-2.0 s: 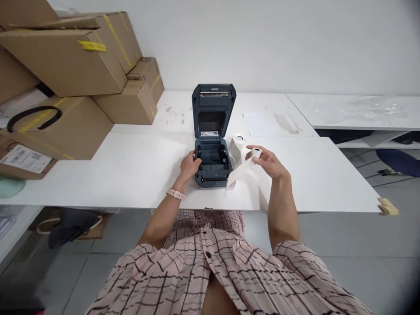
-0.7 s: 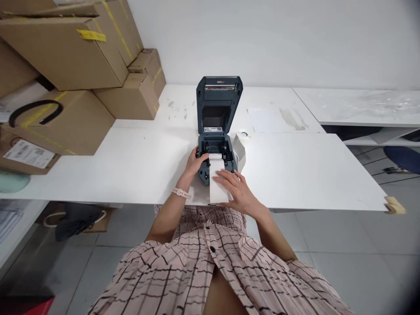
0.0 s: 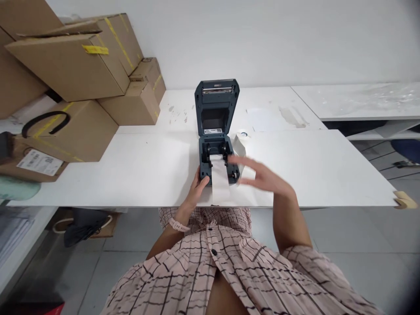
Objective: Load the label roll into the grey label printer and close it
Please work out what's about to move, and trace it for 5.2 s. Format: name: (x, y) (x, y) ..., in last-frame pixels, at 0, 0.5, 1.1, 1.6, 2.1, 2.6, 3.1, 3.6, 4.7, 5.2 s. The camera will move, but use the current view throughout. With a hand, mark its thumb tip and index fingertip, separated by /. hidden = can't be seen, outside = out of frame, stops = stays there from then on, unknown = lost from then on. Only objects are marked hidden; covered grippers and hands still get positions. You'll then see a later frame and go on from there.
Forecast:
grey label printer: (216, 142) (216, 141) (216, 156) (218, 155) (218, 155) (220, 153) (216, 139) stops
small narrow label roll: (217, 159) (217, 159) (217, 159) (217, 159) (217, 159) (217, 159) (217, 159) (215, 157) (262, 152) (262, 152)
left hand: (207, 174)/(204, 164) (197, 171)/(203, 165) (208, 165)/(198, 157) (224, 192)/(218, 204) (205, 187)/(206, 197) (200, 168)/(196, 153) (209, 156)/(200, 141) (203, 157)/(195, 139) stops
right hand: (234, 182)/(224, 160) (250, 88)/(228, 90) (227, 167)/(220, 155) (227, 167)/(220, 156) (220, 167)/(214, 160) (242, 170)/(245, 152) (231, 110)/(239, 86) (212, 156)/(208, 157) (266, 150)/(267, 138) (240, 137)/(242, 124)

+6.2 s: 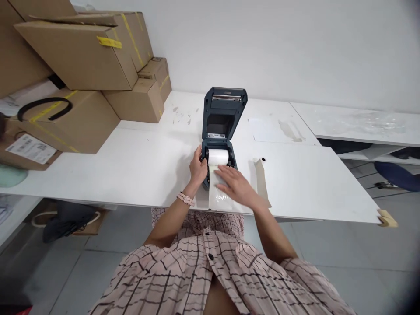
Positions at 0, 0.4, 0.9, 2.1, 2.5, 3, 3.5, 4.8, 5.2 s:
grey label printer: (220, 140) (221, 142) (221, 142) (223, 155) (220, 160) stops
left hand: (205, 159)/(202, 145) (215, 166)/(207, 153) (218, 169)/(205, 153) (212, 182)/(196, 164) (216, 168)/(201, 153) (214, 180)/(199, 168) (228, 197)/(219, 205) (207, 176)/(207, 161) (202, 175)/(199, 162)
right hand: (217, 182)/(213, 167) (216, 189)/(214, 176) (217, 186)/(218, 177) (253, 138)/(235, 132) (232, 169)/(239, 156) (233, 170)/(239, 156) (234, 170)/(243, 155) (239, 179)/(239, 164) (238, 176)/(240, 164)

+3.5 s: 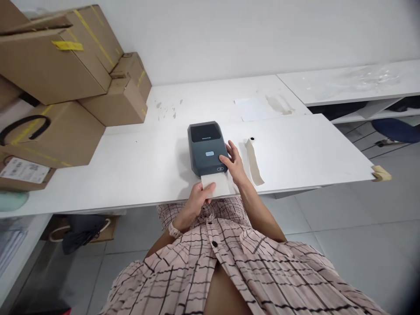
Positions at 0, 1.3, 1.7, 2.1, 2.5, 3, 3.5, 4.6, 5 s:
grey label printer: (207, 149) (208, 149) (208, 149) (209, 149) (206, 132) stops
small narrow label roll: (251, 141) (251, 141) (251, 141) (251, 141) (251, 141) (251, 141) (251, 141) (254, 135) (205, 148)
large white label roll: (205, 145) (205, 145) (205, 145) (205, 145) (205, 145) (205, 145) (226, 128) (231, 131) (231, 131)
left hand: (218, 181)/(212, 190) (194, 165)/(194, 151) (191, 165)/(187, 154) unknown
right hand: (221, 154)/(229, 139) (226, 163)/(226, 148) (226, 160)/(228, 148) (232, 159)/(228, 148) (225, 118)/(228, 100) (203, 153)/(194, 139) (226, 141)/(215, 110) (251, 136)/(245, 129) (205, 150)/(199, 145)

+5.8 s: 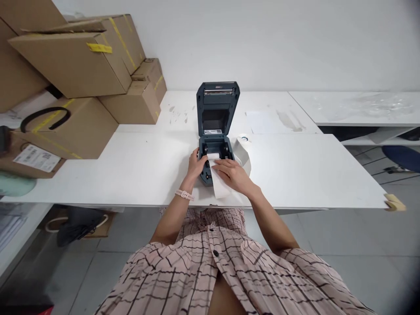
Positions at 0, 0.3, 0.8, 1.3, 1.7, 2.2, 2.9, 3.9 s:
grey label printer: (216, 138) (216, 138) (216, 138) (216, 138) (216, 138) (218, 156) (217, 156) (216, 139)
left hand: (207, 156)/(203, 147) (208, 155)/(203, 147) (209, 155)/(203, 147) (210, 156)/(203, 148) (219, 181)/(202, 163) (196, 162)/(192, 153) (212, 171)/(201, 160) (198, 174)/(197, 168)
right hand: (217, 170)/(211, 168) (216, 172)/(211, 168) (218, 176)/(213, 173) (220, 177)/(215, 175) (248, 90)/(238, 88) (233, 150)/(230, 140) (229, 163)/(237, 150) (217, 173)/(216, 161)

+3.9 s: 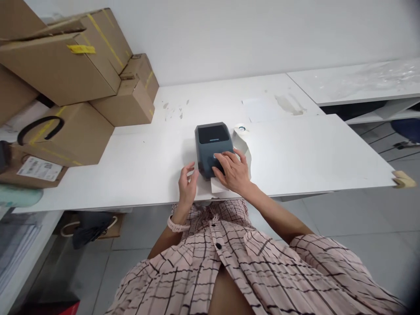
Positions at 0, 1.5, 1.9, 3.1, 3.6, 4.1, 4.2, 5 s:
grey label printer: (214, 150) (214, 150) (214, 150) (214, 150) (214, 150) (211, 132) stops
small narrow label roll: hidden (213, 148) (214, 151) (266, 144) (259, 148) stops
large white label roll: (241, 133) (241, 133) (241, 133) (241, 133) (240, 130) (214, 141) (211, 144) (211, 145)
left hand: (196, 169)/(195, 164) (204, 151)/(199, 136) (201, 152)/(196, 136) (200, 150)/(196, 136) unknown
right hand: (214, 166)/(212, 155) (214, 149)/(210, 151) (217, 152)/(203, 151) (264, 150)/(259, 138) (240, 139)/(236, 128) (218, 150)/(210, 135) (215, 153)/(207, 140) (214, 174)/(208, 164)

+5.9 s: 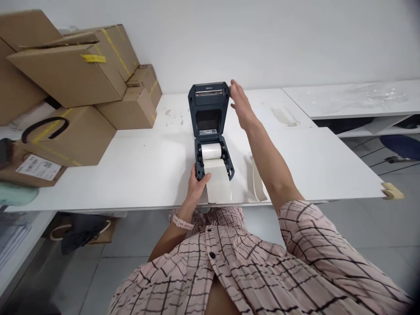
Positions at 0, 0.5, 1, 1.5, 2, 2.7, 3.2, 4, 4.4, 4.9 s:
grey label printer: (211, 137) (213, 151) (214, 154) (214, 155) (214, 155) (213, 154) (214, 155) (211, 137) stops
large white label roll: (211, 151) (211, 151) (211, 151) (211, 151) (211, 151) (211, 151) (211, 151) (211, 151) (210, 151) (244, 132)
left hand: (210, 170)/(198, 160) (198, 172)/(188, 162) (205, 166)/(191, 157) (206, 181)/(200, 179) (219, 192)/(214, 203) (198, 171)/(194, 161) (191, 168)/(193, 158) (200, 157)/(197, 149) (198, 158)/(199, 155) (198, 157)/(199, 155)
right hand: (232, 95)/(228, 85) (233, 143)/(221, 136) (226, 163)/(232, 151) (228, 163)/(231, 152) (225, 165)/(229, 147) (235, 168)/(235, 155) (243, 163)/(235, 153) (213, 106)/(222, 84) (209, 161)/(200, 143) (243, 143)/(236, 115)

